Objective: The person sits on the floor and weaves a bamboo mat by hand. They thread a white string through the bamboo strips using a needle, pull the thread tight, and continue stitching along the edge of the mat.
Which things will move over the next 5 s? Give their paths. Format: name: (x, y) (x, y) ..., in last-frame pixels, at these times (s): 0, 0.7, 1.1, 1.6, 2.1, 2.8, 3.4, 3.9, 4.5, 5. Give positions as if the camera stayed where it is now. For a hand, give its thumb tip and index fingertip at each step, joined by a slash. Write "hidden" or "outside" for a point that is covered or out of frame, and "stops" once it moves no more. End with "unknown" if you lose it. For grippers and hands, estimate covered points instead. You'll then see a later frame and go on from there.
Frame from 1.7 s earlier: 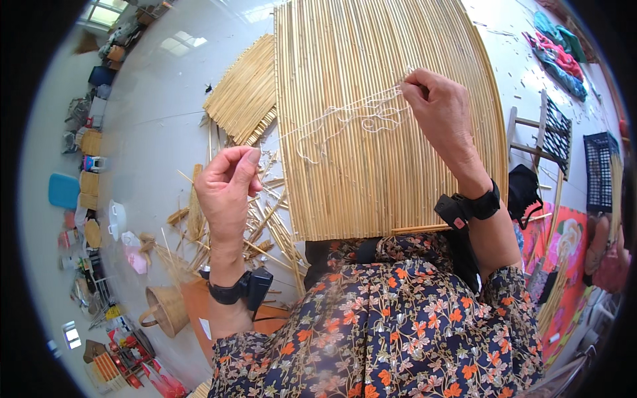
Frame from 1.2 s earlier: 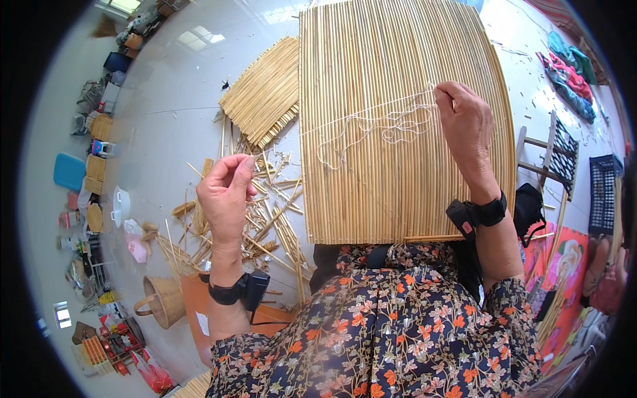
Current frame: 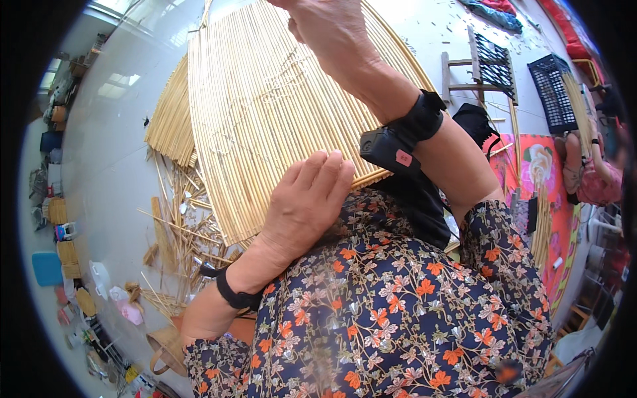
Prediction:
large woven bamboo mat: (294, 99) (276, 76) outside outside (354, 82) (335, 94) stops
white string: (284, 78) outside hidden hidden hidden (226, 106) (225, 94) (234, 94) (234, 102) (235, 100)
left hand: (338, 191)/(348, 166) (271, 112)/(280, 88) (237, 15)/outside (211, 3)/outside (216, 113)/(224, 93) (215, 119)/(209, 105) (219, 112)/(219, 108) (236, 118)/(231, 118) (238, 107)/(235, 99) (243, 109)/(242, 101)
right hand: outside/(266, 6) outside unknown

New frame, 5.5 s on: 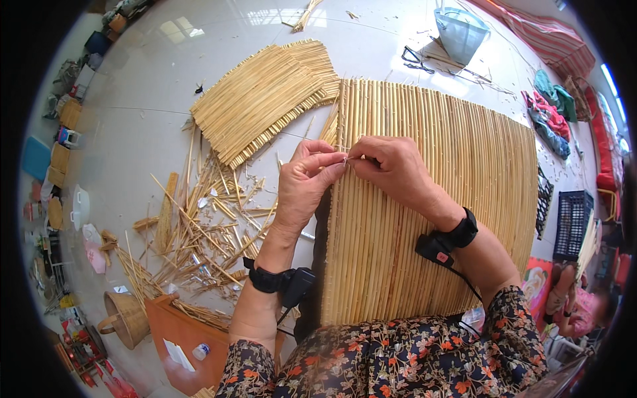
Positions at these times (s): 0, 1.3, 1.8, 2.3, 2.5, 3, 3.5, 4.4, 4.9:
white string: (346, 156) (353, 160) (338, 160) (335, 157) (333, 157) (341, 154) (338, 155) (333, 159) (343, 158)
right hand: (355, 161)/(356, 157) (376, 179)/(382, 182) (340, 154)/(347, 150) (340, 155)/(345, 151) (337, 152)/(344, 150) (353, 154)/(359, 155) (367, 166)/(345, 157) (364, 172)/(343, 159) (364, 162)/(364, 158)

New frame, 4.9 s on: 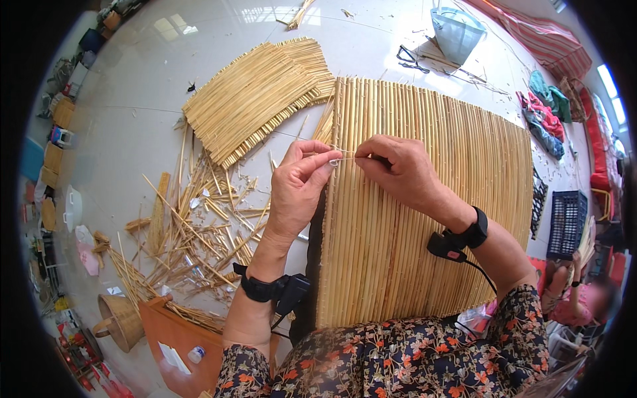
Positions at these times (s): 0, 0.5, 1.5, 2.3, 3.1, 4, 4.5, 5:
left hand: (331, 165)/(339, 153) (329, 163)/(333, 149) (312, 168)/(309, 146) (330, 170)/(325, 165) (331, 168)/(320, 156) (325, 169)/(324, 167) (324, 170)/(322, 170) (327, 155)/(323, 147)
right hand: (363, 161)/(363, 157) (370, 165)/(372, 163) (374, 167)/(375, 165) (373, 165)/(373, 163) (378, 164)/(377, 163) (378, 162)/(377, 161) (380, 156)/(382, 157) (381, 158)/(383, 160)

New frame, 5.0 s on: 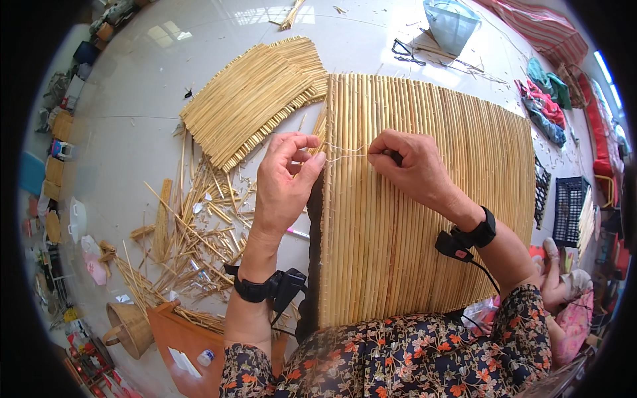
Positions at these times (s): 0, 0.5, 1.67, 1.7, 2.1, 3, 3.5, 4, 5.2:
white string: (343, 153) (343, 154) (354, 158) (355, 158) (353, 152) (355, 171) (362, 155) (370, 144) (342, 159)
left hand: (322, 156)/(318, 148) (321, 158)/(321, 162) (343, 168)/(339, 145) (342, 167)/(339, 147) (332, 162)/(327, 155) (338, 168)/(333, 158) (332, 157)/(326, 157) (322, 165)/(324, 163) (340, 165)/(333, 150)
right hand: (377, 156)/(379, 158) (376, 160)/(378, 160) (370, 156)/(371, 157) (370, 157)/(372, 158) (381, 158)/(383, 160) (381, 196)/(379, 193) (421, 154)/(419, 150) (404, 122)/(398, 111) (362, 160)/(360, 156)

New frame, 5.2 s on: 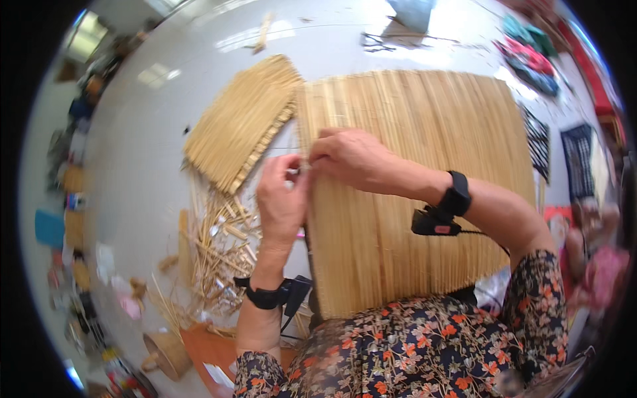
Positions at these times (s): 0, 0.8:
white string: (306, 166) (238, 167)
left hand: (308, 171)/(298, 160) (243, 186)/(236, 184)
right hand: (320, 163)/(321, 159) (462, 234)/(459, 231)

